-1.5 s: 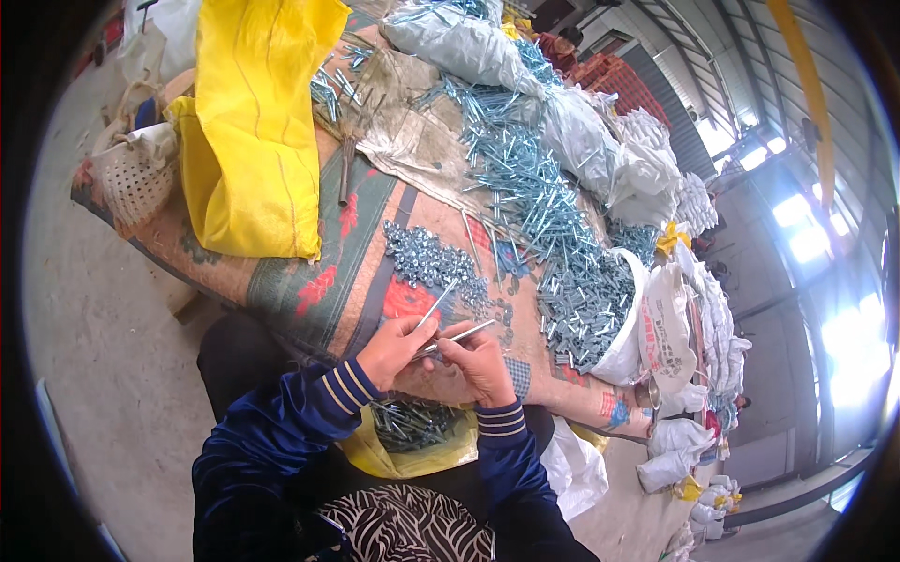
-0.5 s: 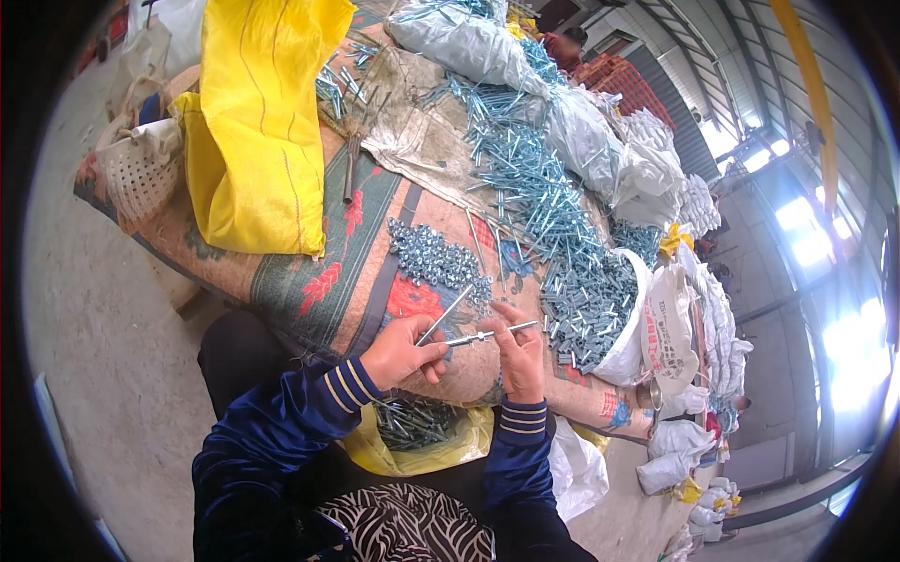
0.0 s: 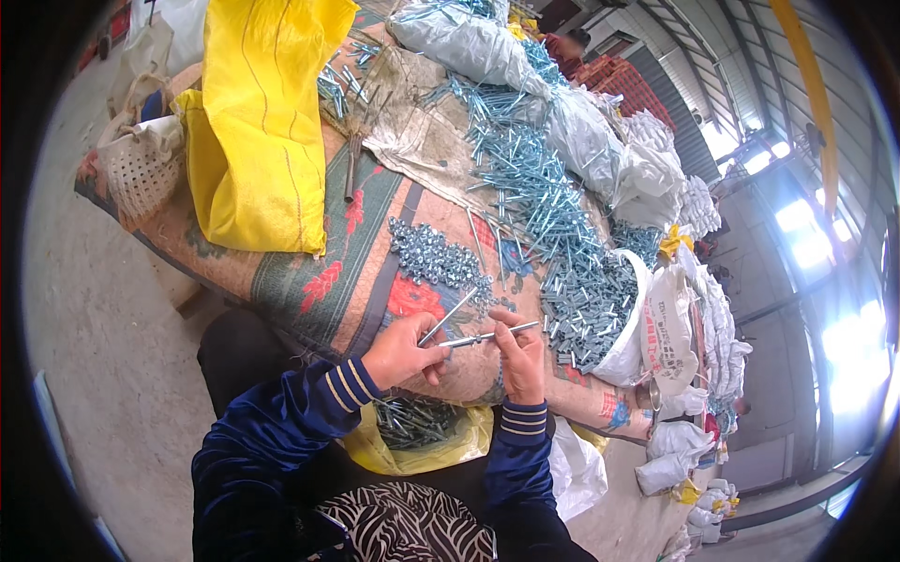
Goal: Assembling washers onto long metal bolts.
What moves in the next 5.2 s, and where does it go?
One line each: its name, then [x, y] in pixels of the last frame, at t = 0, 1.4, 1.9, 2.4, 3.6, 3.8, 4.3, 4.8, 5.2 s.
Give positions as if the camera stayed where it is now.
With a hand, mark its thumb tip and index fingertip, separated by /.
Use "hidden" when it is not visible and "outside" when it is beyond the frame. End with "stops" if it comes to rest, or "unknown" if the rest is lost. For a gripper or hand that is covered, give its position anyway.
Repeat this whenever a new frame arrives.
long metal bolt: [447, 316] [442, 295] [452, 296] [474, 331] [477, 354] [474, 334] [457, 296] [454, 291] [456, 284]
short metal sleeve: hidden hidden hidden [511, 309] [497, 347] [462, 339] hidden hidden hidden
left hand: [448, 348]/[444, 343] [430, 315]/[443, 317] [436, 320]/[447, 320] [450, 350]/[459, 351] [451, 363]/[456, 366] [451, 341]/[454, 345] [429, 315]/[430, 321] [427, 309]/[431, 315] [428, 304]/[431, 311]
right hand: [498, 324]/[493, 318] [523, 348]/[525, 340] [537, 301]/[544, 297] [521, 311]/[516, 299] [500, 347]/[496, 326] [470, 344]/[468, 327] [517, 290]/[520, 287] [520, 276]/[523, 272] [520, 309]/[519, 304]

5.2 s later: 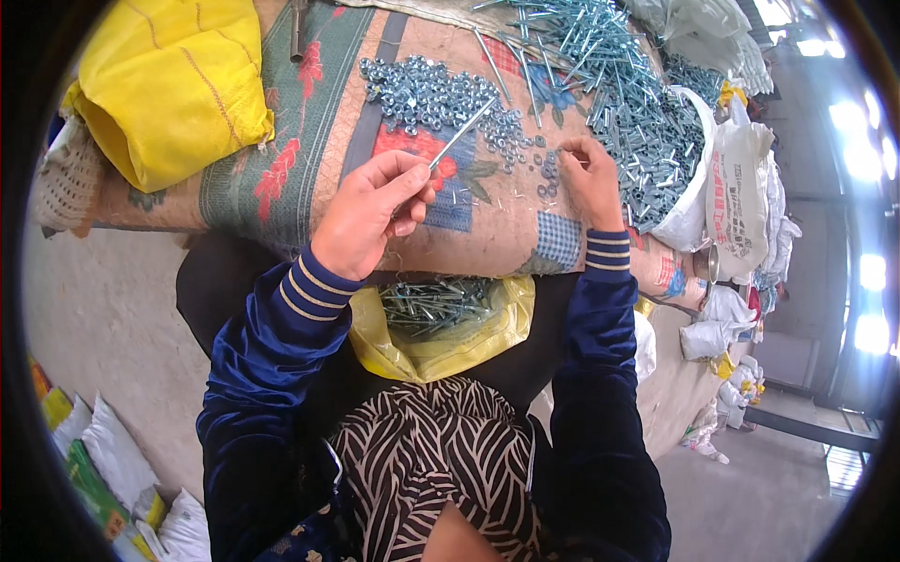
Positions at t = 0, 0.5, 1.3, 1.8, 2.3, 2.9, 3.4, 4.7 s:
long metal bolt: [460, 133] [464, 145] [475, 145] [485, 173] [492, 186] [501, 198] [509, 199] [483, 232]
left hand: [421, 168]/[428, 177] [426, 181]/[430, 182] [435, 180]/[438, 184] [443, 197]/[444, 198] [446, 207]/[447, 210] [444, 200]/[457, 236] [453, 228]/[449, 237] [449, 291]/[434, 276]
right hand: [561, 154]/[559, 148] [539, 145]/[541, 136] [512, 135]/[519, 120] [526, 147]/[520, 139] [543, 165]/[542, 156] [492, 202]/[487, 191] [512, 189]/[500, 188] [466, 269]/[465, 245]

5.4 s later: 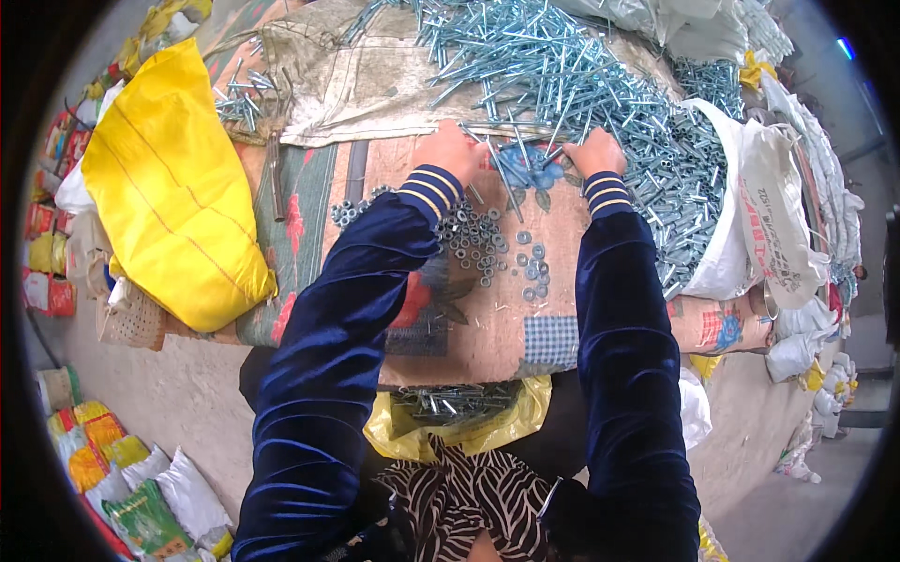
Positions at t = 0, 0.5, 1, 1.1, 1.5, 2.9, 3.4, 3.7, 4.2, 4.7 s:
few long metal bolts: [495, 171] [501, 176] [506, 169] [502, 167] [486, 165] [454, 161] [432, 150] [458, 146] [463, 139] hidden
bundle of long metal bolts: hidden hidden [533, 130] [523, 131] [529, 122] [501, 127] [521, 137] [536, 164] [571, 156] [522, 163]
left hand: [481, 148]/[448, 136] [479, 146]/[476, 131] [471, 165]/[482, 158] [469, 161]/[480, 154] [453, 161]/[457, 152] [418, 171]/[419, 167] [410, 171]/[400, 171] [463, 158]/[469, 173] [492, 159]/[489, 170] [527, 124]/[535, 115]
right hand: [570, 146]/[590, 145] [572, 180]/[586, 177] [578, 136]/[573, 120] [564, 144]/[550, 130] [555, 139]/[554, 137] [493, 142]/[516, 145] [517, 151]/[531, 156] [525, 124]/[522, 133] [577, 105]/[573, 111] [520, 139]/[526, 131]

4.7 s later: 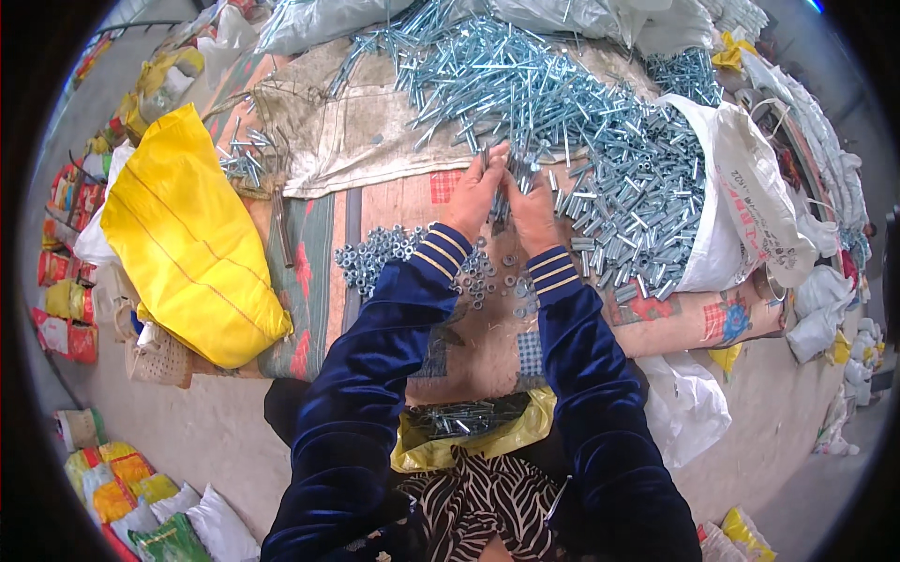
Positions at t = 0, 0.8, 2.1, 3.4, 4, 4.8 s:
bundle of long metal bolts: [502, 194] [504, 189] [397, 331] [380, 337] [358, 343] [400, 354]
left hand: [499, 157]/[507, 146] [504, 209]/[479, 159] [414, 330]/[440, 327] [396, 349]/[418, 340] [395, 377]/[417, 357] [417, 388]/[428, 378]
right hand: [497, 171]/[503, 162] [515, 138]/[513, 151] [431, 375]/[406, 369] [423, 276]/[405, 251] [359, 393]/[355, 356] [506, 268]/[502, 262]

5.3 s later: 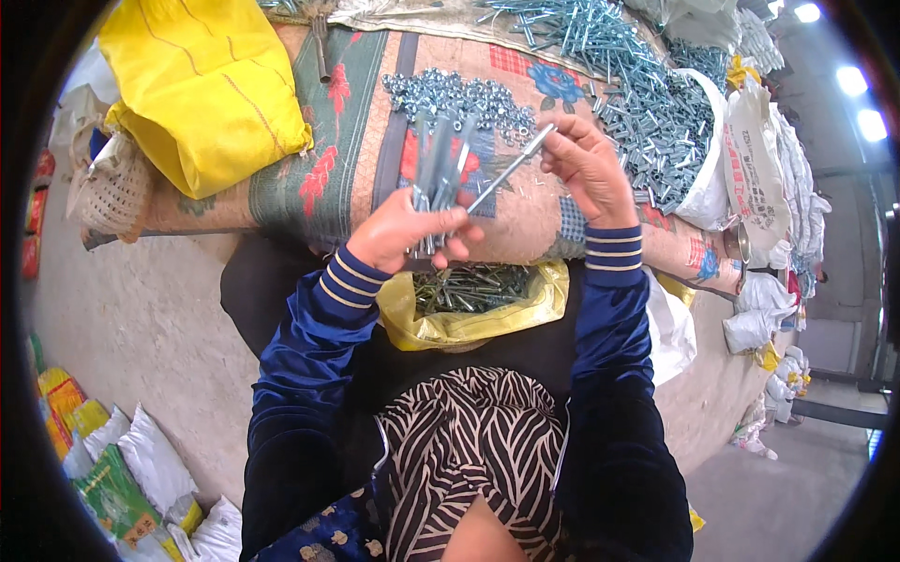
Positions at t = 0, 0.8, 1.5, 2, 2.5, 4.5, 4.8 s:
bundle of long metal bolts: [437, 183] [398, 162] [419, 170] [424, 171] [405, 147] [439, 165] [444, 178]
long metal bolt: [506, 173] [463, 136] [488, 164] [492, 171] [475, 135] [509, 173] [513, 186]
short metal sleeve: [539, 139] [444, 173] [463, 188] [465, 196] [454, 164] [479, 191] [482, 204]
small metal washer: hidden [575, 162] [536, 129] [536, 133] hidden hidden hidden
left hand: [463, 211]/[470, 204] [430, 186]/[434, 177] [448, 206]/[450, 197] [450, 209]/[453, 202] [441, 186]/[441, 173] [464, 206]/[461, 194] [467, 214]/[464, 196]
right hand: [543, 146]/[533, 129] [578, 161]/[583, 160] [548, 133]/[546, 127] [545, 133]/[540, 125] [514, 130]/[520, 124] [505, 171]/[499, 158] [489, 194]/[482, 189]

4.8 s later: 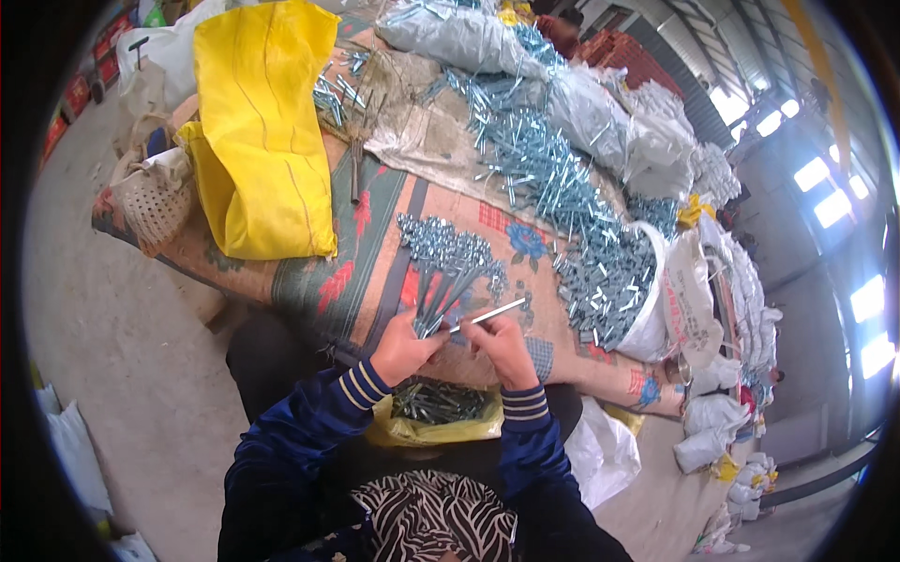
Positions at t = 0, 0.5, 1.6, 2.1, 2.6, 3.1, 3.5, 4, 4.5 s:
bundle of long metal bolts: [436, 301] [418, 289] [441, 314] [442, 318] [440, 317] [441, 319] [425, 312] [409, 293] [408, 293]
long metal bolt: hidden hidden [471, 317] [473, 321] [473, 322] [474, 328] [475, 314] [458, 287] [454, 291]
short metal sleeve: hidden hidden [511, 287] [519, 288] [521, 291] [498, 312] [455, 329] [441, 313] [439, 311]
left hand: [449, 332]/[449, 318] [437, 316]/[437, 311] [450, 350]/[457, 350] [449, 355]/[455, 356] [449, 355]/[454, 356] [450, 354]/[453, 354] [446, 334]/[443, 339] [436, 321]/[439, 305] [433, 312]/[435, 314]
right hand: [467, 319]/[462, 315] [546, 316]/[548, 310] [521, 293]/[518, 280] [527, 297]/[525, 284] [525, 295]/[521, 275] [487, 319]/[484, 310] [540, 291]/[533, 289] [525, 298]/[530, 291] [499, 290]/[509, 285]

